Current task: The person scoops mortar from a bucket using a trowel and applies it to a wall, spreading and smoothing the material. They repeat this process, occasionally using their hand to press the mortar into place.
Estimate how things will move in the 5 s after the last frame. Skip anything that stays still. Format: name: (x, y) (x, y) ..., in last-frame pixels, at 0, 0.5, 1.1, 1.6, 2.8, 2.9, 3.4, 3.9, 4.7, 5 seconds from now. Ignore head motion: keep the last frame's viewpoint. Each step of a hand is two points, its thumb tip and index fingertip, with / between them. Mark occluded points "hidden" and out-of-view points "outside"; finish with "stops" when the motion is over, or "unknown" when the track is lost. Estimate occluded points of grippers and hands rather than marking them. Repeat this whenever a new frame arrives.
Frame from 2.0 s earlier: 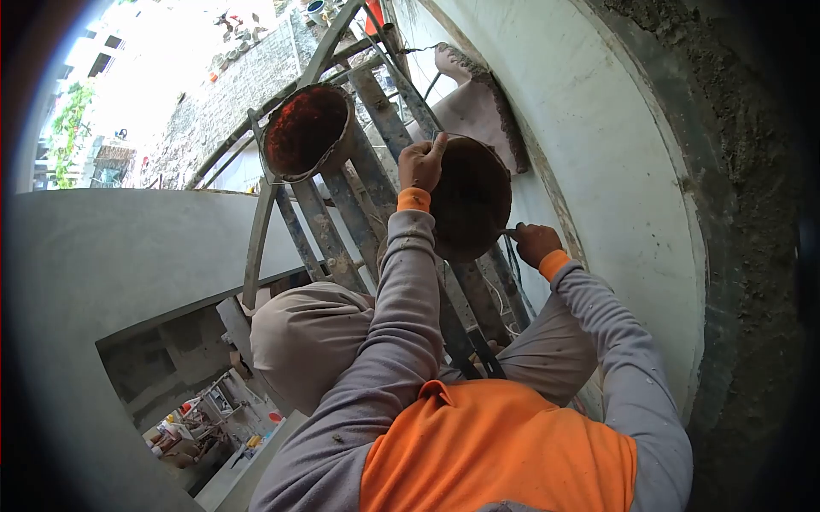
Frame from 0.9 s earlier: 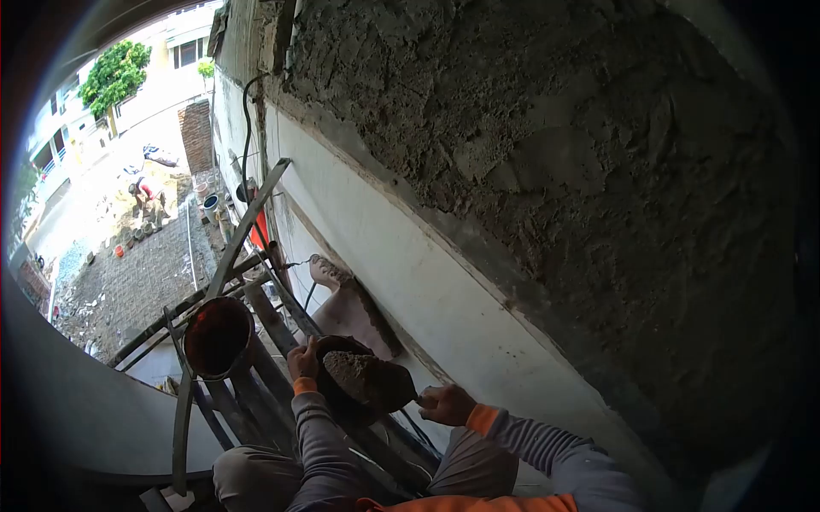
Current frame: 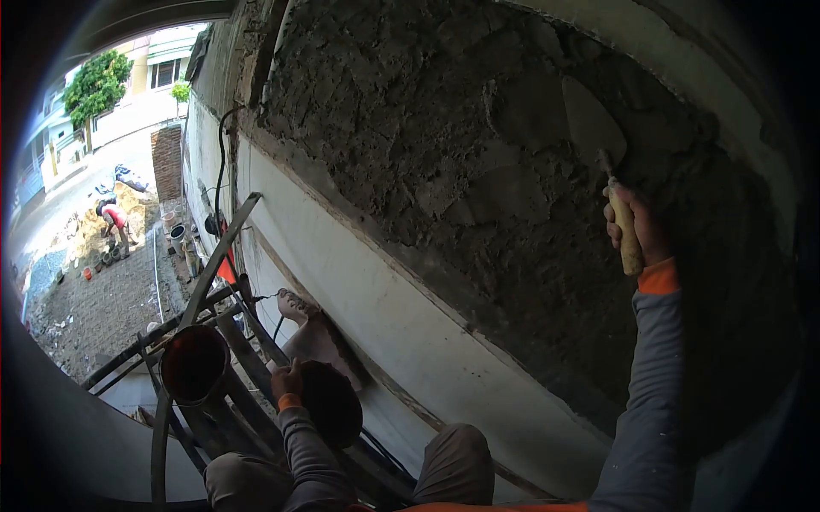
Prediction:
pointed steel trowel with wooden handle: (602, 151) (631, 154) (566, 89) (592, 162) (354, 429) (355, 415) (357, 421) (340, 440) (445, 318) (571, 106)
left hand: (296, 359)/(294, 370) (298, 358)/(295, 370) (302, 358)/(300, 370) (303, 358)/(300, 371) (309, 365)/(305, 382) (310, 365)/(307, 381) (305, 367)/(304, 386) (298, 365)/(300, 383) (300, 360)/(296, 372) (301, 359)/(297, 371)
right hand: (621, 185)/(609, 196) (629, 192)/(623, 195) (572, 109)/(577, 112) (617, 208)/(610, 205) (374, 436)/(372, 430) (384, 416)/(383, 412) (373, 420)/(369, 419) (358, 449)/(348, 439) (465, 367)/(472, 346) (581, 185)/(571, 194)

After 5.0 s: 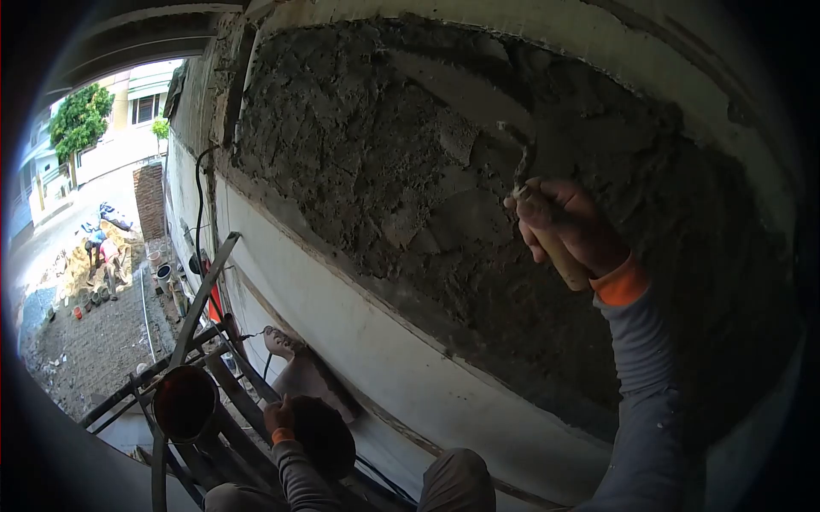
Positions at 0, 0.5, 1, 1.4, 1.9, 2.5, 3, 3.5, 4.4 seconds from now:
pointed steel trowel with wooden handle: (507, 125) (558, 90) (610, 137) (590, 120) (582, 112) (563, 157) (528, 123) (495, 178) (610, 175)
right hand: (523, 207)/(518, 216) (577, 102)/(566, 119) (635, 158)/(620, 172) (605, 147)/(590, 157) (605, 120)/(593, 133) (583, 179)/(572, 189) (530, 142)/(532, 155) (500, 209)/(511, 217) (597, 230)/(605, 225)

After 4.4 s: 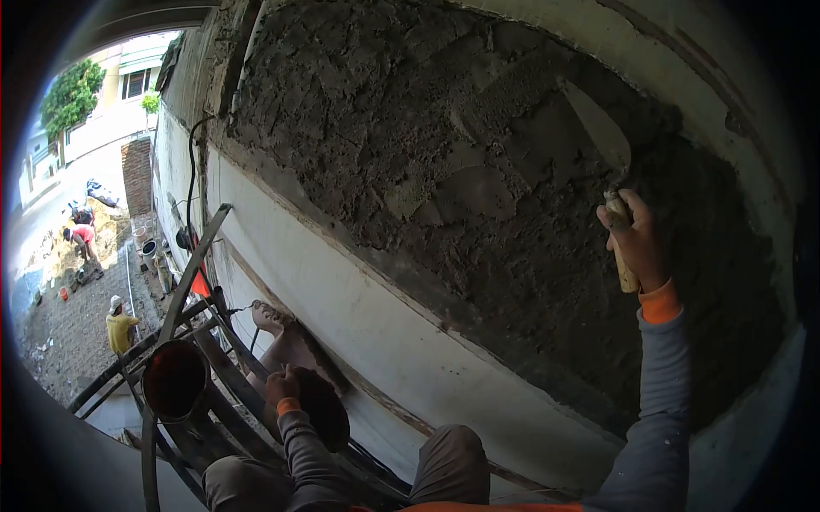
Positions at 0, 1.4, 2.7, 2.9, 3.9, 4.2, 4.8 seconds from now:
pointed steel trowel with wooden handle: (615, 161) (340, 443) (335, 431) (350, 412) (524, 176) (484, 181) (562, 215)
right hand: (601, 208)/(607, 206) (346, 447)/(340, 438) (365, 448)/(357, 438) (380, 434)/(379, 423) (511, 205)/(500, 205) (486, 213)/(491, 222) (540, 266)/(544, 258)

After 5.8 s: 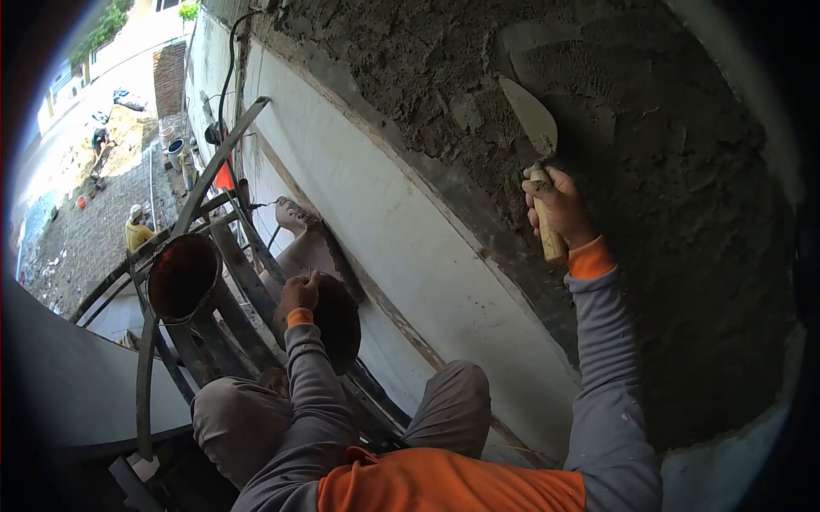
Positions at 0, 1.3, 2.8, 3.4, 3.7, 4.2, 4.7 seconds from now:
pointed steel trowel with wooden handle: (543, 143) (692, 237) (344, 348) (355, 339) (339, 348) (345, 351) (402, 258)
left hand: (315, 271)/(310, 284) (313, 270)/(306, 284) (315, 272)/(309, 289) (313, 275)/(308, 293) (303, 275)/(298, 296) (299, 273)/(294, 287) (300, 270)/(296, 285)
right hand: (525, 183)/(528, 180) (655, 287)/(651, 270) (350, 364)/(348, 353) (372, 342)/(368, 341) (352, 353)/(343, 351) (362, 372)/(358, 359) (415, 314)/(420, 304)

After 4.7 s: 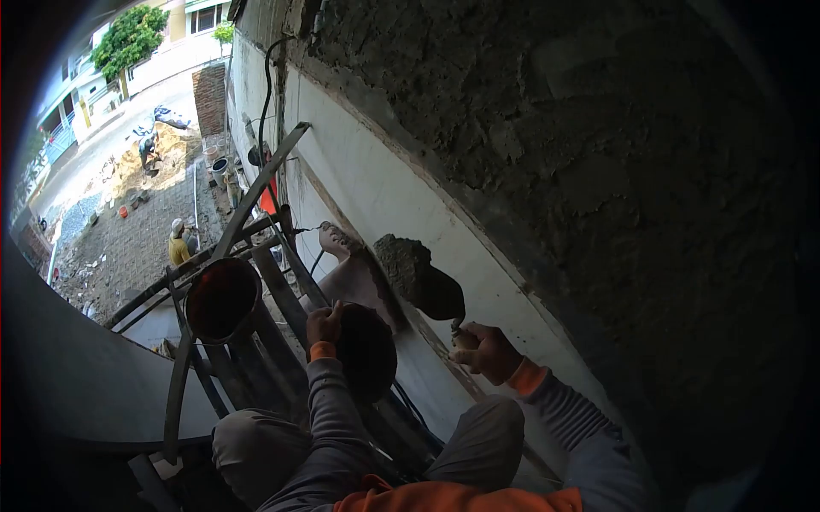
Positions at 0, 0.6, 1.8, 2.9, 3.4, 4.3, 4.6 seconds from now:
pointed steel trowel with wooden handle: (441, 297) (556, 195) (587, 248) (503, 229) (645, 226) (556, 243) (570, 256)
right hand: (452, 354)/(458, 343) (562, 234)/(552, 234) (562, 296)/(569, 290) (494, 265)/(500, 263) (607, 269)/(610, 262) (548, 284)/(547, 282) (545, 299)/(549, 302)

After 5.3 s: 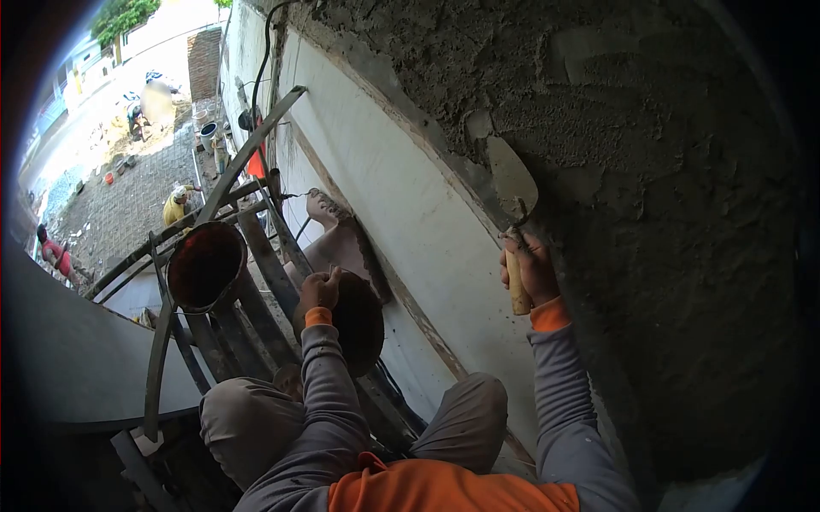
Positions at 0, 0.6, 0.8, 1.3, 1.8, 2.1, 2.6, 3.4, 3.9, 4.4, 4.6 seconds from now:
pointed steel trowel with wooden handle: (519, 207) (510, 213) (504, 215) (498, 214) (506, 222) (488, 186) (549, 203) (517, 203) (661, 236) (631, 263) (619, 251)
right hand: (510, 240)/(508, 247) (501, 239)/(499, 250) (498, 237)/(492, 245) (494, 233)/(482, 237) (480, 249)/(481, 258) (475, 214)/(483, 223) (512, 242)/(532, 234) (506, 236)/(511, 241) (631, 276)/(631, 269) (606, 309)/(613, 303) (613, 300)/(612, 299)

